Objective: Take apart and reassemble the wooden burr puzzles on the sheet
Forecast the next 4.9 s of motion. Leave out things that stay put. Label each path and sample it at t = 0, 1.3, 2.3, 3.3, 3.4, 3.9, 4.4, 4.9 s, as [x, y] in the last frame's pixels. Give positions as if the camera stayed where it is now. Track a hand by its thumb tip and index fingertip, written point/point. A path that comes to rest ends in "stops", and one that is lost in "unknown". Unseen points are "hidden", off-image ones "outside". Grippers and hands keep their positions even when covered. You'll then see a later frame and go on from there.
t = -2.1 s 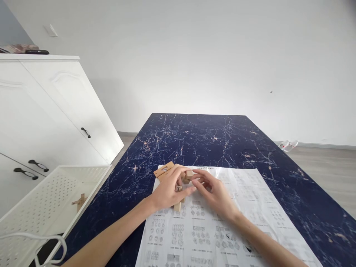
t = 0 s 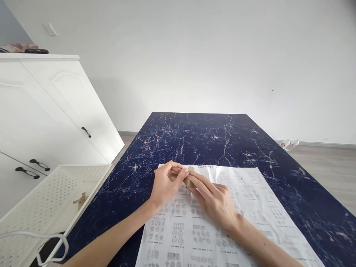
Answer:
left hand: [188, 170]/[187, 172] [174, 164]/[173, 168] [167, 157]/[160, 168] [161, 157]/[151, 162] [160, 157]/[150, 162] [161, 156]/[151, 162] [162, 156]/[151, 162] [161, 160]/[152, 166]
right hand: [192, 186]/[184, 177] [196, 176]/[194, 168] [199, 172]/[199, 179] [197, 180]/[211, 188] [197, 180]/[211, 189] [196, 182]/[211, 191] stops

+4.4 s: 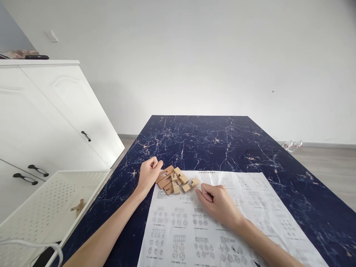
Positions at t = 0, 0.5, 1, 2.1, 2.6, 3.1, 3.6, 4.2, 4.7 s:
flat brown wooden slat with side notch: [166, 173] [166, 173] hidden hidden [152, 183] [156, 186] [164, 176] [211, 171] [202, 175]
flat brown slotted wooden slat: [165, 182] [165, 182] hidden hidden [155, 191] hidden hidden hidden [200, 182]
darker flat notched wooden slat: [169, 189] [169, 189] [168, 189] hidden [159, 196] [162, 192] hidden hidden hidden
pale notched wooden block: [176, 184] [176, 184] [176, 184] [180, 194] [181, 198] [182, 198] [181, 199] [158, 192] [158, 192]
left hand: [162, 162]/[151, 168] [161, 166]/[152, 173] [172, 191]/[173, 169] [161, 191]/[173, 176] [154, 203]/[155, 176] [152, 205]/[155, 196] [163, 191]/[164, 188] [219, 180]/[213, 181] [208, 184]/[200, 175]
right hand: [199, 190]/[214, 200] [198, 191]/[213, 201] [197, 193]/[211, 203] [184, 211]/[176, 189] [185, 208]/[179, 188] [186, 204]/[180, 189] [189, 204]/[185, 186] [214, 168]/[210, 171] [211, 168]/[207, 175]

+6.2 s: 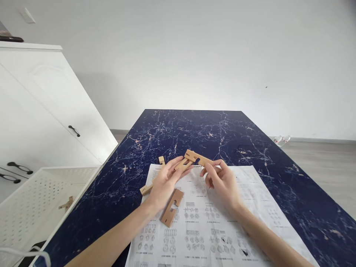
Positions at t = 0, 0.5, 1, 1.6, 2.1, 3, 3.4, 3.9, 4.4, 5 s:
flat brown wooden slat with side notch: [199, 158] [189, 170] [190, 174] [190, 166] [188, 166] [199, 159] stops
flat brown slotted wooden slat: [184, 164] [180, 156] [185, 160] [194, 169] [191, 169] [201, 162] stops
darker flat notched wooden slat: [172, 208] [172, 208] [172, 208] [172, 208] [172, 208] [172, 211] [186, 172] [184, 158] [180, 168] [178, 168]
left hand: [183, 165]/[184, 156] [177, 164]/[179, 152] [180, 164]/[187, 157] [189, 171]/[195, 165] [187, 173]/[189, 172] [190, 204]/[172, 205] [178, 161]/[178, 171] [185, 167]/[186, 173] [183, 164]/[183, 162] [179, 162]/[179, 165]
right hand: [206, 163]/[209, 171] [192, 177]/[201, 190] [194, 177]/[201, 190] [195, 175]/[199, 187] [192, 176]/[197, 189] [202, 166]/[203, 178] stops

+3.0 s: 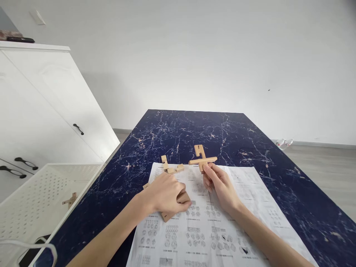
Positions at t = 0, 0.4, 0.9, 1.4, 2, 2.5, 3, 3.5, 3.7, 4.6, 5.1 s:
flat brown wooden slat with side notch: [201, 157] [201, 157] [200, 158] [199, 157] [199, 158] [200, 158] [198, 160] [197, 165] [195, 170] [203, 161] [232, 160]
flat brown slotted wooden slat: [203, 161] [203, 161] [202, 162] [202, 162] [202, 161] [205, 165] [206, 167] [189, 172] [189, 177] [199, 159] [232, 160]
darker flat notched wooden slat: [174, 207] [189, 168] [187, 156] [183, 166] [181, 165] [185, 162] [191, 168] [196, 174] [199, 179] [207, 163] [230, 160]
left hand: [191, 202]/[174, 202] [181, 159]/[181, 169] [188, 165]/[188, 171] [186, 162]/[186, 161] [182, 159]/[181, 163] [180, 160]/[182, 167] [186, 166]/[189, 172] [188, 170]/[189, 176] [191, 172]/[192, 179] [180, 158]/[183, 160] [183, 174]/[174, 158]
right hand: [204, 164]/[204, 177] [205, 165]/[204, 177] [204, 165]/[203, 177] [205, 165]/[205, 177] [204, 165]/[205, 178] [200, 171]/[203, 183] [199, 174]/[197, 184] [197, 180]/[197, 190] [194, 185]/[195, 195] [200, 173]/[197, 183] [225, 156]/[224, 164]

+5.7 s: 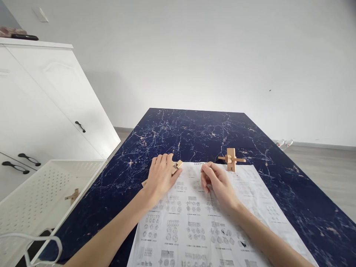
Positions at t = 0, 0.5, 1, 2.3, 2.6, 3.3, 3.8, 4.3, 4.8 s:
pale notched wooden block: [145, 183] [149, 182] [153, 180] [188, 163] [191, 163] [202, 160] [196, 169] [189, 173] [185, 175]
pale notched wooden block: [177, 165] [177, 173] [175, 176] [179, 185] [178, 186] [180, 172] [183, 178] [183, 171] [182, 171]
left hand: [180, 167]/[177, 158] [189, 179]/[180, 159] [161, 187]/[159, 168] [181, 169]/[184, 179] [187, 186]/[182, 176] [185, 184]/[184, 162] stops
right hand: [204, 163]/[204, 175] [192, 180]/[187, 170] [187, 187]/[178, 172] [188, 178]/[188, 163] [197, 167]/[195, 169] [203, 163]/[201, 166] [193, 172]/[191, 172] [188, 179]/[186, 177] [189, 177]/[187, 180]

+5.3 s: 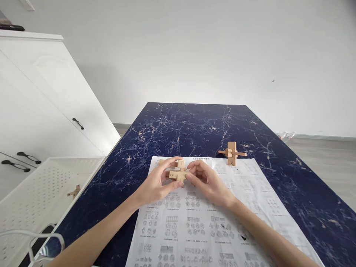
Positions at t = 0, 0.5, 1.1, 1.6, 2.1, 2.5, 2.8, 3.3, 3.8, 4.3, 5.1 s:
pale notched wooden block: [178, 175] [175, 167] [173, 170] [176, 174] [155, 156] [171, 165] [168, 163] [173, 167] [170, 169] [170, 168] [174, 170]
pale notched wooden block: [181, 167] [178, 160] [179, 176] [181, 182] [161, 156] [166, 170] [174, 166] [174, 174] [175, 181] [173, 176] [177, 178]
pale notched wooden block: [162, 162] [162, 162] [162, 162] [162, 162] [162, 162] [178, 173] [184, 178] [194, 166] [196, 169] [190, 167] [182, 177]
left hand: [184, 183]/[184, 160] [178, 172]/[178, 153] [172, 159]/[176, 158] [176, 162]/[179, 162] [152, 148]/[157, 152] [169, 156]/[172, 159] [167, 154]/[171, 158] [184, 181]/[182, 162] [182, 169]/[181, 170] [183, 181]/[175, 165] [183, 184]/[180, 159]
right hand: [187, 173]/[187, 171] [191, 167]/[188, 168] [186, 177]/[182, 178] [188, 175]/[184, 175] [187, 176]/[183, 175] [185, 179]/[181, 167] [184, 177]/[182, 175] [197, 163]/[194, 165] [201, 161]/[202, 169] [191, 168]/[190, 167] [189, 176]/[185, 172]

